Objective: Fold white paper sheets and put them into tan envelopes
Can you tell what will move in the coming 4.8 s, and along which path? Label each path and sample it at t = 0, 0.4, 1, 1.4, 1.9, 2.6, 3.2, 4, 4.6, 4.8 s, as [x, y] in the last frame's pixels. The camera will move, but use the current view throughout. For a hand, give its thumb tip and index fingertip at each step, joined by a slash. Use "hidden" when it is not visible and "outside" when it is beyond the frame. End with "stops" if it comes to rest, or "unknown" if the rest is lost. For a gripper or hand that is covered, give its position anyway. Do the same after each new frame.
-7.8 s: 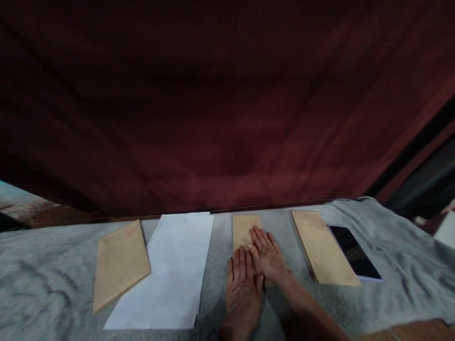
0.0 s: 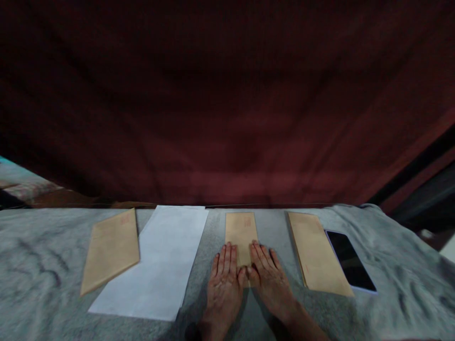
left hand: [238, 270]/[237, 248] [243, 272]/[237, 250] [239, 272]/[238, 251] [242, 271]/[238, 252] [242, 273]/[237, 251] [237, 272]/[239, 251] [257, 259]/[253, 241] [247, 249]/[244, 231] [248, 260]/[246, 242] [255, 266]/[252, 248]
right hand: [252, 269]/[251, 248] [255, 267]/[251, 248] [250, 273]/[248, 251] [252, 258]/[251, 240] [249, 248]/[251, 232] [250, 281]/[246, 258] [242, 302]/[240, 277] [240, 304]/[239, 278] [245, 302]/[240, 278] [246, 301]/[241, 277]

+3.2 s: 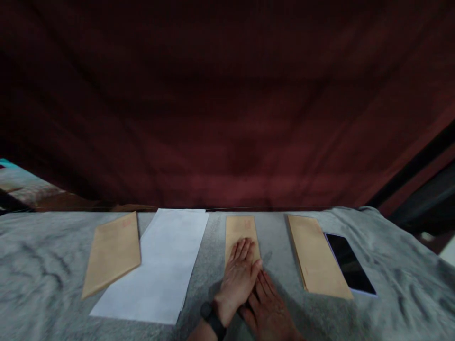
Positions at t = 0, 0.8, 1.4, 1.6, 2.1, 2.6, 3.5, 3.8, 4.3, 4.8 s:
left hand: [257, 262]/[254, 244] [247, 251]/[244, 234] [249, 263]/[246, 245] [256, 269]/[253, 251] [246, 255]/[246, 240] [248, 261]/[247, 244] [244, 266]/[247, 246] [248, 272]/[251, 249] [248, 271]/[251, 249] [246, 269]/[250, 248]
right hand: [242, 305]/[240, 280] [241, 307]/[240, 281] [245, 305]/[241, 281] [247, 304]/[241, 280] [256, 282]/[246, 290] [261, 282]/[245, 269] [261, 279]/[251, 250] [259, 281]/[251, 249] [258, 280]/[250, 249] [254, 268]/[250, 244]

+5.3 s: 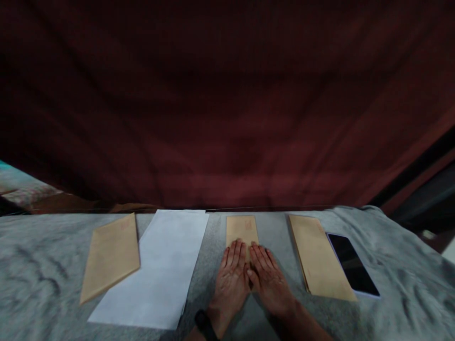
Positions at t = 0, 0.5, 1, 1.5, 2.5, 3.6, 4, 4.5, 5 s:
tan envelope: [242, 249] [242, 250] [243, 249] [242, 249] [243, 250] [243, 251] [258, 232] [246, 243] [244, 250]
left hand: [242, 270]/[246, 247] [237, 255]/[237, 238] [239, 253]/[237, 237] [250, 272]/[249, 249] [241, 264]/[240, 243] [234, 257]/[225, 239] [239, 247]/[245, 243] [247, 265]/[246, 248] [233, 270]/[231, 247]
right hand: [251, 271]/[249, 250] [249, 272]/[249, 250] [250, 272]/[249, 251] [257, 270]/[249, 250] [254, 252]/[254, 237] [239, 300]/[243, 257] [262, 256]/[261, 238] [265, 255]/[259, 246] [265, 267]/[259, 255]

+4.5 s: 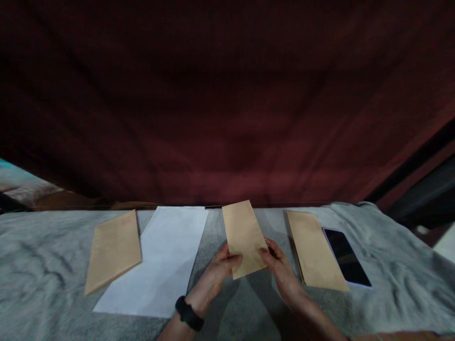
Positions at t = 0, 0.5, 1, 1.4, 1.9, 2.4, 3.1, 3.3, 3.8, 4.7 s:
left hand: [245, 258]/[244, 243] [231, 264]/[230, 242] [257, 279]/[255, 252] [262, 300]/[261, 263] [264, 308]/[264, 266] [264, 304]/[261, 267] [239, 237]/[240, 226] [252, 246]/[253, 233] [236, 244]/[235, 229] [243, 250]/[239, 233]
right hand: [263, 249]/[256, 240] [263, 260]/[256, 249] [243, 243]/[242, 230] [245, 233]/[245, 220] [230, 230]/[226, 219] [237, 248]/[233, 233] [236, 265]/[238, 241] [239, 268]/[239, 245] [249, 264]/[250, 245] [249, 247]/[247, 232]

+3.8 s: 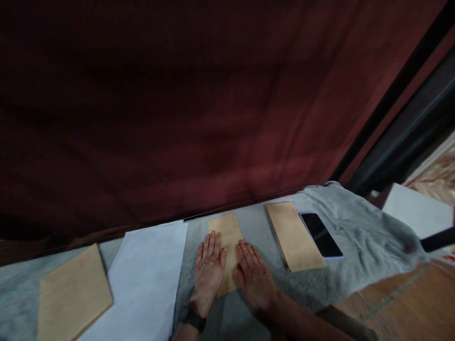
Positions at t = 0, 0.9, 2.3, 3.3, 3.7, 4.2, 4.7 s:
tan envelope: [227, 249] [228, 249] [228, 249] [229, 248] [215, 235] [228, 245] [233, 255]
left hand: [222, 251]/[220, 235] [230, 255]/[224, 239] [227, 262]/[223, 243] [254, 284]/[239, 250] [206, 258]/[207, 246] [211, 266]/[202, 250] [219, 283]/[222, 261]
right hand: [237, 268]/[236, 248] [236, 250]/[232, 236] [240, 260]/[236, 243] [242, 243]/[239, 236] [237, 238]/[231, 239] [242, 247]/[242, 243] unknown

